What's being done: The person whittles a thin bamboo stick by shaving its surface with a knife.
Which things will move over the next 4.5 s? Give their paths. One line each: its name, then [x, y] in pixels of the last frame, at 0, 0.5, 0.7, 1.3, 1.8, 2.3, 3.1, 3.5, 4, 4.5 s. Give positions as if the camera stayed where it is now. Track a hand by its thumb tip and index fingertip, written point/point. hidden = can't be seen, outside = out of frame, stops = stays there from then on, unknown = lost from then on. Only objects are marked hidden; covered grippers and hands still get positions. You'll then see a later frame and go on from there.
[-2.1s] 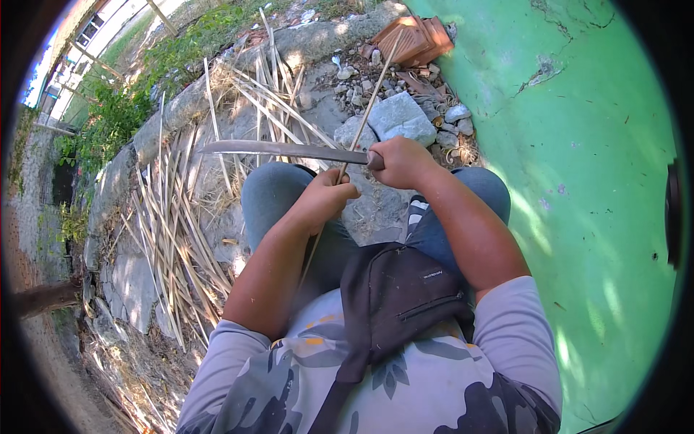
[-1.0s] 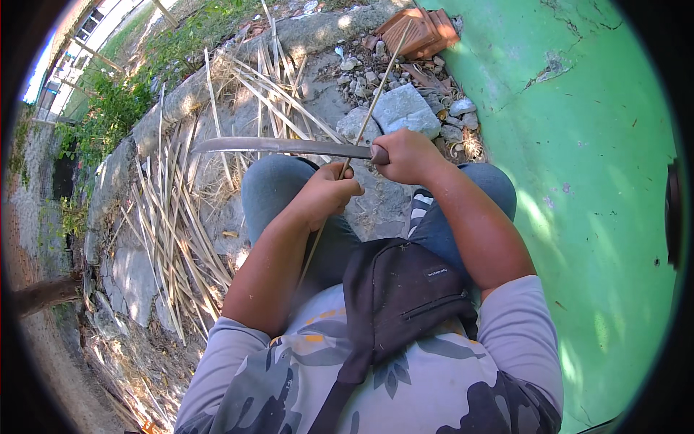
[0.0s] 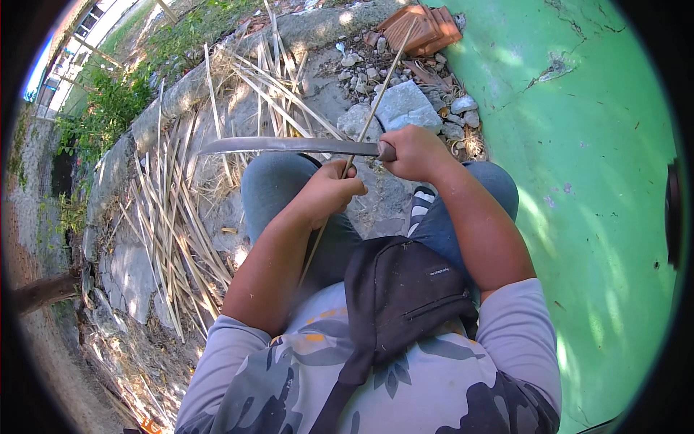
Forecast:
long knife with wooden handle: [304, 145] [311, 112] [303, 143] [325, 101] [322, 105] [323, 104] [346, 41] [385, 32] [342, 63] [314, 129]
thin bamboo stick: [351, 157] [353, 150] [352, 156] [355, 153] [356, 153] [358, 153] [353, 165] [373, 160] [377, 156] [363, 156]
left hand: [365, 189]/[352, 175] [363, 188]/[352, 175] [364, 189]/[352, 176] [367, 190]/[353, 179] [366, 193]/[354, 182] [365, 194]/[355, 182] [361, 187]/[351, 192] [366, 219]/[356, 216] [384, 180]/[374, 188] [376, 170]/[360, 182]
right hand: [386, 158]/[389, 153] [389, 148]/[393, 144] [386, 158]/[389, 153] [400, 146]/[399, 140] [399, 145]/[402, 140] [400, 141]/[402, 135] [388, 129]/[389, 123] [402, 125]/[391, 113] [396, 129]/[392, 106] [399, 145]/[401, 132]

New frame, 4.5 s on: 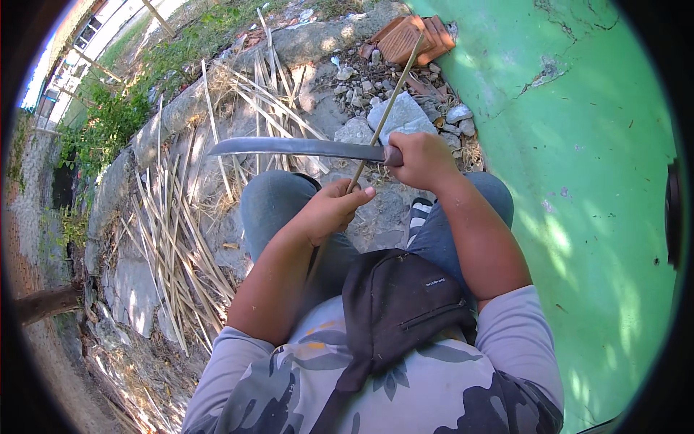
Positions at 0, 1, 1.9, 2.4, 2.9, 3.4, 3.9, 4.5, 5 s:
long knife with wooden handle: [309, 148] [308, 155] [326, 122] [309, 138] [310, 162] [320, 145] [322, 135] [323, 146] [331, 118]
left hand: [371, 187]/[356, 198] [377, 201]/[357, 197] [375, 203]/[358, 200] [376, 205]/[357, 199] stops
right hand: [393, 160]/[394, 147] [384, 169]/[388, 167] [392, 162]/[392, 159] [386, 165]/[389, 162] [392, 174]/[394, 167] [394, 166]/[396, 164] [393, 161]/[396, 160] stops

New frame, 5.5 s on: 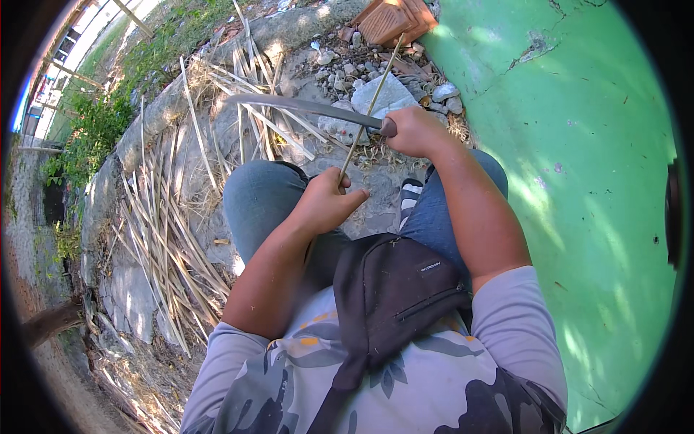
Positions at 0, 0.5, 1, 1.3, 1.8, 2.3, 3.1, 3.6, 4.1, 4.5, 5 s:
long knife with wooden handle: [314, 107] [307, 122] [295, 114] [324, 51] [302, 86] [301, 121] [319, 115] [316, 131] [319, 123] [323, 78] [328, 77]
thin bamboo stick: [347, 162] [346, 163] [344, 157] [336, 157] [325, 152] [333, 162] [342, 157] [343, 160] [345, 160] [343, 152] [343, 147]
left hand: [367, 194]/[344, 187] [366, 198]/[344, 192] [361, 180]/[345, 183] [334, 165]/[336, 183] [322, 137]/[331, 159] [328, 154]/[335, 180] [363, 180]/[340, 187] [366, 184]/[342, 188] [367, 185]/[343, 189] [362, 190]/[336, 193] [354, 199]/[328, 202]
right hand: [393, 139]/[388, 134] [392, 145]/[389, 139] [379, 134]/[382, 125] [386, 120]/[394, 110] [391, 126]/[396, 113] [386, 142]/[389, 130] [397, 141]/[395, 133] [399, 142]/[397, 134] [399, 134]/[398, 127] [399, 121]/[403, 114] [403, 122]/[403, 116]

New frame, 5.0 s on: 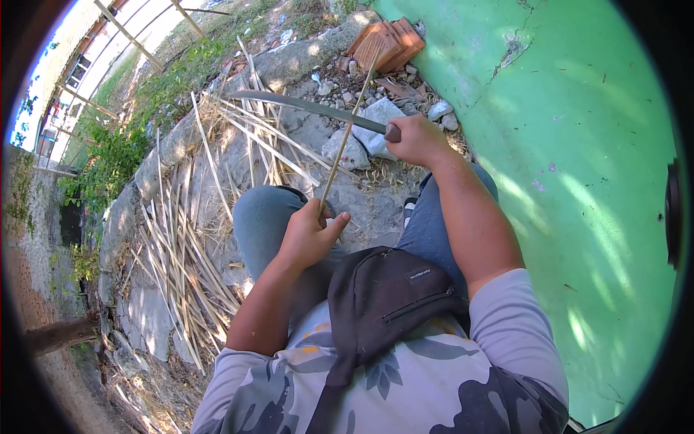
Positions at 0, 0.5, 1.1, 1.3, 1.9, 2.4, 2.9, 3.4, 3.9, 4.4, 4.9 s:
long knife with wooden handle: [318, 109] [321, 100] [387, 50] [379, 51] [381, 50] [300, 146] [310, 147] [310, 150] [314, 143] [304, 137] [310, 71]
thin bamboo stick: [334, 170] [332, 169] [349, 168] [348, 167] [348, 171] [316, 178] [319, 186] [320, 185] [322, 183] [315, 175] [311, 172]
left hand: [347, 216]/[325, 221] [347, 218]/[324, 222] [338, 244]/[315, 244] [340, 243]/[315, 242] [346, 227]/[324, 221] [324, 188]/[318, 194] [340, 196]/[326, 203] [343, 199]/[326, 207] [344, 201]/[328, 207] [331, 220]/[311, 221] [321, 230]/[303, 232]
right hand: [389, 143]/[389, 137] [387, 138]/[390, 131] [389, 116]/[389, 109] [389, 118]/[389, 111] [386, 123]/[385, 119] [383, 148]/[388, 140] [388, 152]/[389, 144] [390, 151]/[389, 144] [393, 151]/[392, 143] [389, 144]/[391, 133] [389, 132]/[392, 122]

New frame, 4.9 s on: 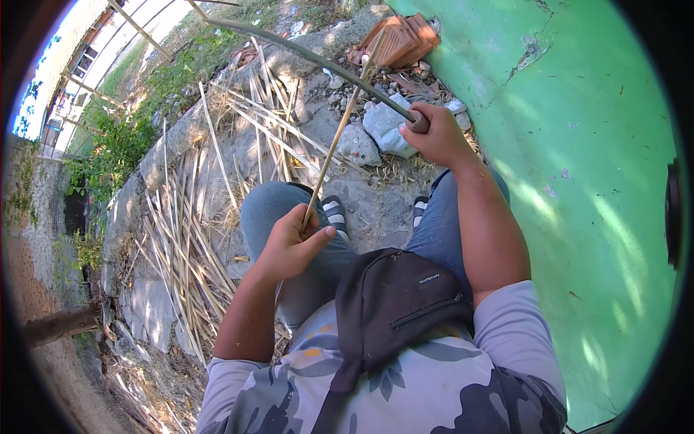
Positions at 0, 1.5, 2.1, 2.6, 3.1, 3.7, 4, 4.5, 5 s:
long knife with wooden handle: [325, 64] [338, 82] [355, 54] [343, 72] [339, 74] [372, 44] [370, 53] [323, 105] [346, 66]
right hand: [405, 131]/[408, 120] [414, 128]/[417, 122] [415, 120]/[420, 115] [414, 126]/[417, 121] [405, 130]/[409, 125] [416, 116]/[420, 109] [409, 121]/[415, 109] [403, 134]/[405, 129] [399, 132]/[401, 125]

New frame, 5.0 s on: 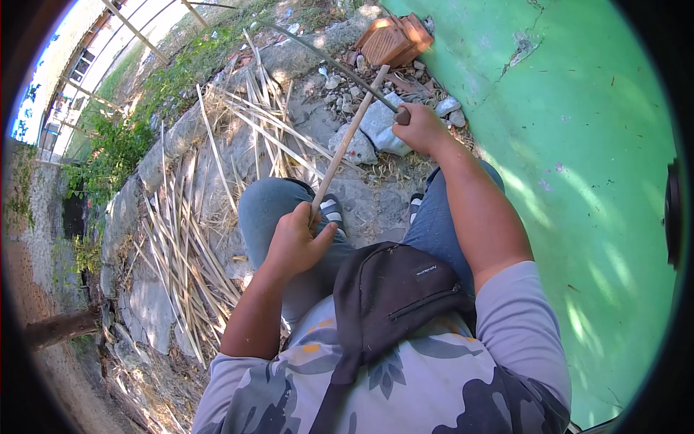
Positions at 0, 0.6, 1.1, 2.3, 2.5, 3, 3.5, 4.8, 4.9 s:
long knife with wooden handle: [338, 66] [303, 119] [288, 148] [297, 121] [312, 105] [308, 95] [308, 111] [313, 75] [315, 86]
thin bamboo stick: [330, 174] [314, 174] [316, 176] [314, 176] [317, 176] [315, 173] [321, 174] [328, 179] [330, 184]
left hand: [333, 227]/[312, 225] [332, 223]/[310, 219] [333, 227]/[312, 220] [331, 234]/[311, 221] [331, 235]/[313, 221] [327, 238]/[309, 225] [331, 235]/[312, 225] [340, 225]/[324, 216] [344, 224]/[327, 216]
right hand: [391, 128]/[393, 122] [378, 151]/[379, 146] [371, 163]/[371, 156] [375, 146]/[375, 141] [382, 140]/[383, 134] [383, 135]/[384, 131] [386, 138]/[387, 134] [377, 138]/[382, 124] [375, 145]/[379, 129]

